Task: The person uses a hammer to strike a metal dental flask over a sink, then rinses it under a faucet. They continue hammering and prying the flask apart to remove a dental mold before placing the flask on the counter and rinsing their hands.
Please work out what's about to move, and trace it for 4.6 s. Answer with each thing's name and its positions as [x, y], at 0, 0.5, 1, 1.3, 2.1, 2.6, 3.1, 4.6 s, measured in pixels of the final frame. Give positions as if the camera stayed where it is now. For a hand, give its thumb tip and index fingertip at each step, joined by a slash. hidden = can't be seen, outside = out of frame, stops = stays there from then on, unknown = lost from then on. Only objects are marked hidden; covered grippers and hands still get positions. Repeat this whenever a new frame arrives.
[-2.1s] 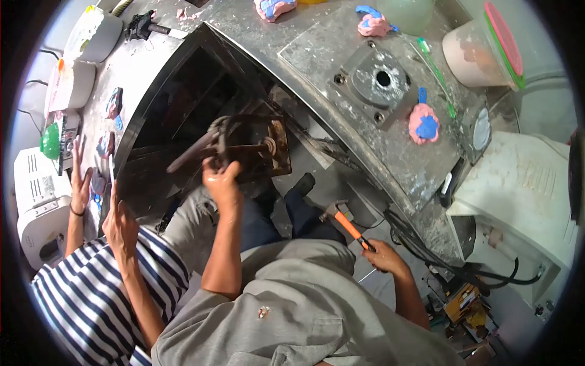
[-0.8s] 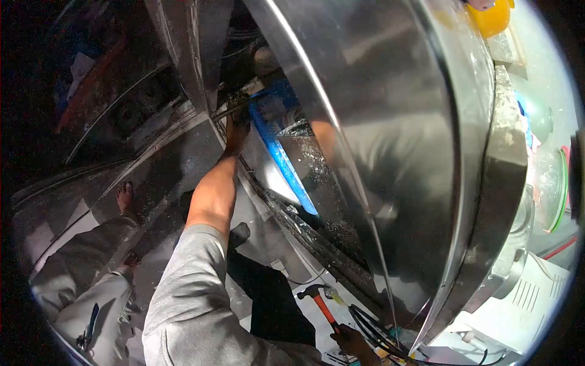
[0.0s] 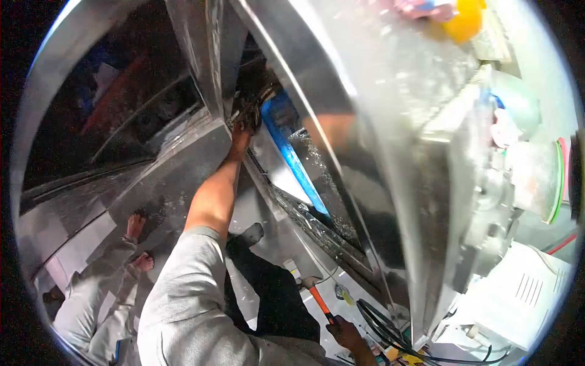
orange-handled claw hammer: [322, 303] [326, 343] hidden hidden hidden [554, 90] [544, 69] hidden
left hand: [250, 123]/[244, 118] [210, 261]/[207, 245] unknown
right hand: [326, 325]/[333, 324] outside/[346, 357] unknown

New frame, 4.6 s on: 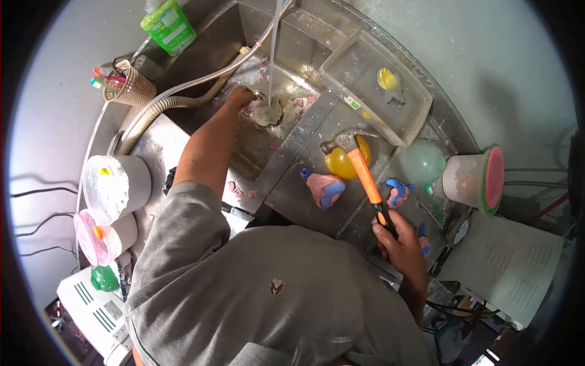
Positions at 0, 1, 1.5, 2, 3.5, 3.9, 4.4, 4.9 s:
orange-handled claw hammer: [367, 181] [230, 154] [224, 162] [225, 157] [192, 161] [191, 159] [196, 157] [195, 163]
brass dental flask: [268, 113] [268, 113] [268, 113] [268, 113] [262, 92] [267, 87] [277, 92] [260, 86]
left hand: [257, 95]/[251, 94] [217, 129]/[233, 130] [212, 139]/[226, 148] [215, 132]/[228, 143] [196, 150]/[203, 156] [196, 148]/[202, 154] [202, 147]/[206, 152] [201, 153]/[205, 157]
right hand: [375, 225]/[377, 224] [292, 41]/[298, 41] outside outside [265, 101]/[275, 76] [271, 87]/[275, 82] [280, 77]/[279, 78] [280, 92]/[277, 75]

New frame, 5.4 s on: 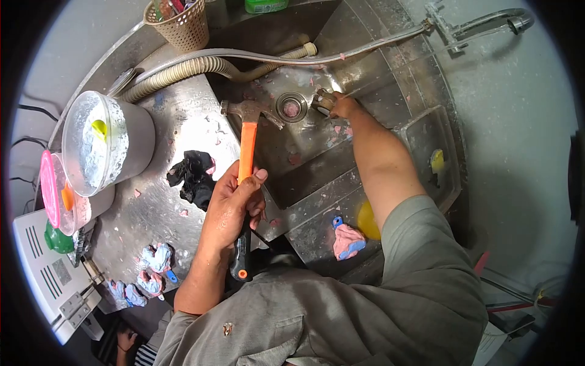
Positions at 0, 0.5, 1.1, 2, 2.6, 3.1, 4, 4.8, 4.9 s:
orange-handled claw hammer: [245, 178] [241, 183] [231, 209] [245, 213] [245, 206] [246, 205] [248, 203] stops
brass dental flask: [324, 102] [329, 104] [344, 124] stops
chrome faucet handle: [458, 48] [458, 48] [458, 48] [463, 47] [461, 47] [463, 48] [466, 50] [471, 54] [471, 55]
left hand: [262, 170]/[259, 175] [260, 174]/[257, 180] [253, 193]/[249, 198] [265, 191]/[256, 204] [266, 186]/[261, 196] unknown
right hand: [331, 114]/[332, 93] [338, 109]/[338, 95] [364, 68]/[351, 80] [453, 41]/[465, 40] [460, 42]/[462, 42] stops

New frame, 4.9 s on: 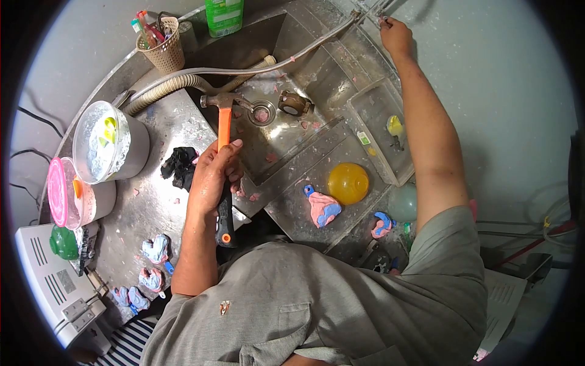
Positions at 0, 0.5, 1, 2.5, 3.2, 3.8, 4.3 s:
orange-handled claw hammer: [224, 158] [225, 158] [225, 159] hidden [217, 163] [222, 165] [209, 170]
right hand: [381, 19]/[385, 17] [380, 19]/[385, 17] [381, 18]/[384, 17] [380, 19]/[384, 17] [296, 79]/[293, 86] [296, 107]/[304, 89] [294, 114]/[304, 93]

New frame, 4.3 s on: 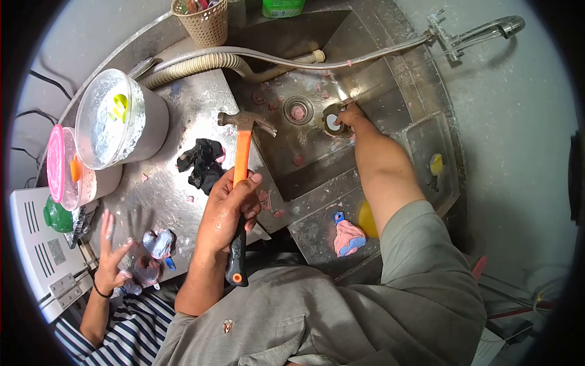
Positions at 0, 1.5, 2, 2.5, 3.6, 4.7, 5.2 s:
orange-handled claw hammer: [239, 186] [238, 177] [240, 177] [234, 184] [230, 207] [237, 225] [259, 227]
left hand: [256, 172]/[255, 180] [253, 165]/[252, 173] [257, 167]/[254, 177] [250, 173]/[249, 181] [249, 199]/[245, 204] [263, 211]/[253, 218] [288, 211]/[272, 216]
right hand: [334, 121]/[348, 101] [330, 118]/[344, 102] [329, 108]/[342, 93] [324, 121]/[335, 97] [349, 91]/[347, 100] [401, 85]/[402, 85] [433, 81]/[426, 76]

